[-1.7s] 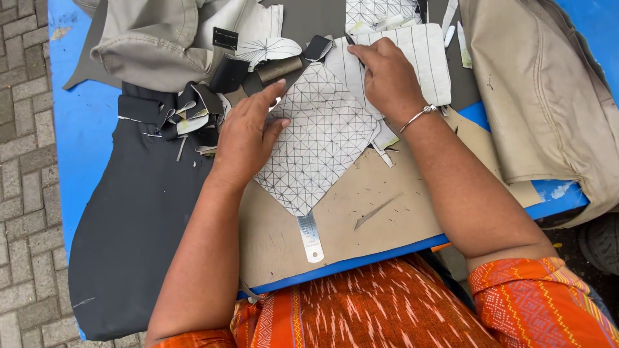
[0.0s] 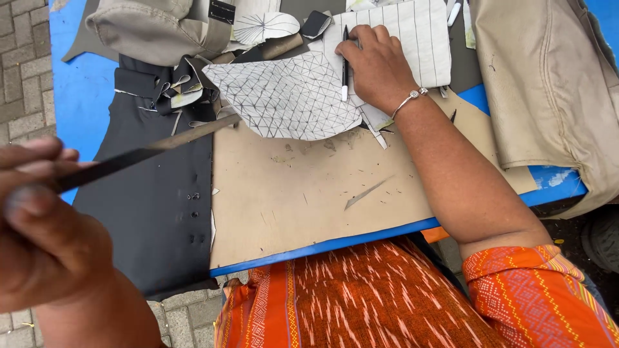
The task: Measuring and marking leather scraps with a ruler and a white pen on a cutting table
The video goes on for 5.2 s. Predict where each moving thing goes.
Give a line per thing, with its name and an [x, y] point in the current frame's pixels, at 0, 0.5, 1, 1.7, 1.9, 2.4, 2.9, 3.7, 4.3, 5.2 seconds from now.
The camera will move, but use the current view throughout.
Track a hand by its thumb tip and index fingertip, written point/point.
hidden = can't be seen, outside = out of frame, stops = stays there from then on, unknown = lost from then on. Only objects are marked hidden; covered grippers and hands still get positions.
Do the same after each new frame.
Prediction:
white grid-patterned leather piece: [285, 99] [285, 99] [285, 99] [285, 99] [277, 105] [286, 116] [293, 97] [296, 94] [303, 98] [303, 98]
steel ruler: [135, 157] hidden hidden [297, 112] [295, 109] [296, 113] [306, 125] [314, 157] [303, 157] [306, 154]
black pen with white cap: [345, 63] [337, 64] [377, 29] [319, 76] [330, 64] [343, 74] [332, 54] [333, 66] [334, 64] [326, 72]
right hand: [366, 63]/[340, 52] [354, 60]/[348, 51] [351, 33]/[362, 32] [303, 67]/[296, 62] [314, 55]/[308, 41] [331, 91]/[326, 67] [316, 45]/[308, 29] [316, 64]/[313, 56] [316, 67]/[314, 60] [308, 75]/[311, 70]

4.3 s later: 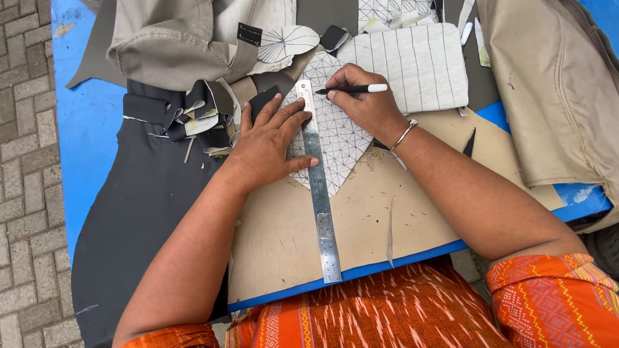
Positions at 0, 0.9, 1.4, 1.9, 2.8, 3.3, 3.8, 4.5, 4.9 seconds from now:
steel ruler: [318, 182] [321, 179] [321, 179] [326, 177] [344, 168] [350, 159] [346, 159] stops
black pen with white cap: [351, 90] [344, 98] [348, 102] [359, 86] [375, 74] [367, 70] [362, 73] [368, 77] [382, 66]
left hand: [318, 163]/[308, 115] [319, 162]/[310, 112] [321, 161]/[309, 111] [326, 161]/[312, 114] [340, 151]/[323, 106] [346, 141]/[331, 96] stops
right hand: [332, 92]/[330, 85] [324, 100]/[327, 95] [328, 105]/[327, 102] [338, 86]/[333, 77] [349, 77]/[349, 74] [350, 73]/[346, 64] [346, 74]/[342, 66] [352, 77]/[347, 76] [366, 67]/[360, 65]

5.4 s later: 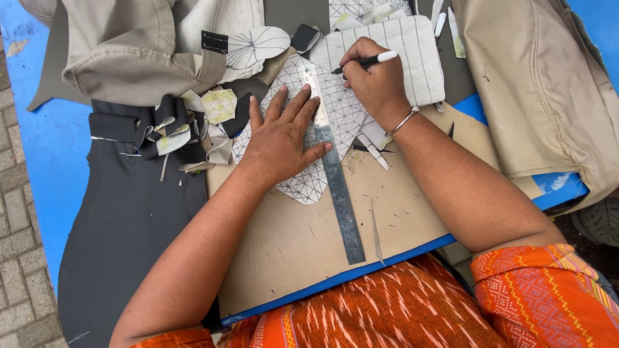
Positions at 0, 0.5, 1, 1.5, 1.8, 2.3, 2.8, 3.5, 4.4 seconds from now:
white grid-patterned leather piece: [305, 128] [305, 128] [305, 128] [305, 128] [305, 128] [305, 128] [305, 128] [305, 128] [317, 142]
steel ruler: [332, 164] [344, 158] [350, 156] [353, 156] [351, 157] [342, 162] [341, 166] [332, 164] [310, 165]
black pen with white cap: [365, 63] [360, 67] [358, 69] [361, 72] [367, 66] [373, 62] [374, 66] [377, 61] [346, 74]
left hand: [331, 145]/[317, 98] [343, 138]/[328, 92] [349, 136]/[329, 90] [351, 136]/[331, 90] [349, 136]/[329, 90] [339, 144]/[320, 99] [338, 147]/[322, 102] [330, 144]/[313, 98] [311, 148]/[303, 100]
right hand: [351, 65]/[344, 66] [349, 67]/[343, 68] [348, 71]/[343, 70] [350, 73]/[347, 77] [353, 69]/[349, 74] [359, 65]/[352, 70] [360, 70]/[359, 80] [350, 64]/[350, 58] [331, 76]/[323, 70]

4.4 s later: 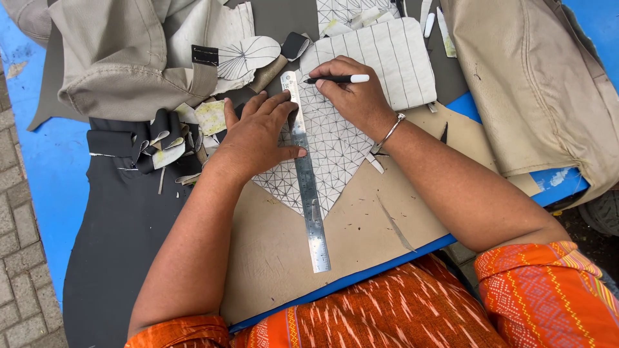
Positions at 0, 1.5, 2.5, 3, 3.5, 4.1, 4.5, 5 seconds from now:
steel ruler: [305, 171] [301, 172] [309, 169] [314, 167] [319, 165] [319, 168] [313, 172] [309, 180]
black pen with white cap: [336, 79] [342, 66] [333, 78] [335, 84] [344, 69] [339, 74] [347, 67] [330, 88]
right hand: [321, 82]/[313, 76] [324, 67]/[322, 64] [318, 79]/[318, 75] [318, 86]/[319, 85] [329, 69]/[329, 66] [325, 74]/[325, 72] [330, 63]/[327, 62] [314, 88]/[309, 84]

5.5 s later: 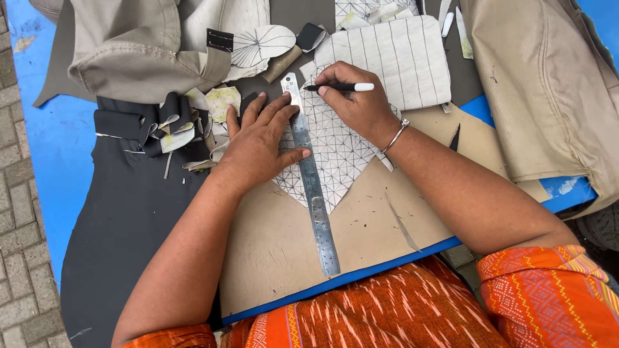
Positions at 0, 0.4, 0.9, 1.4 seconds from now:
steel ruler: [309, 174] [299, 181] stops
black pen with white cap: [339, 87] [338, 90] [341, 85] [351, 86]
left hand: [307, 154]/[295, 108] [298, 160]/[287, 116] [299, 164]/[289, 117] [302, 165]/[292, 118]
right hand: [323, 88]/[320, 83] [321, 91]/[319, 87] [323, 84]/[314, 80] [330, 102]/[327, 104]

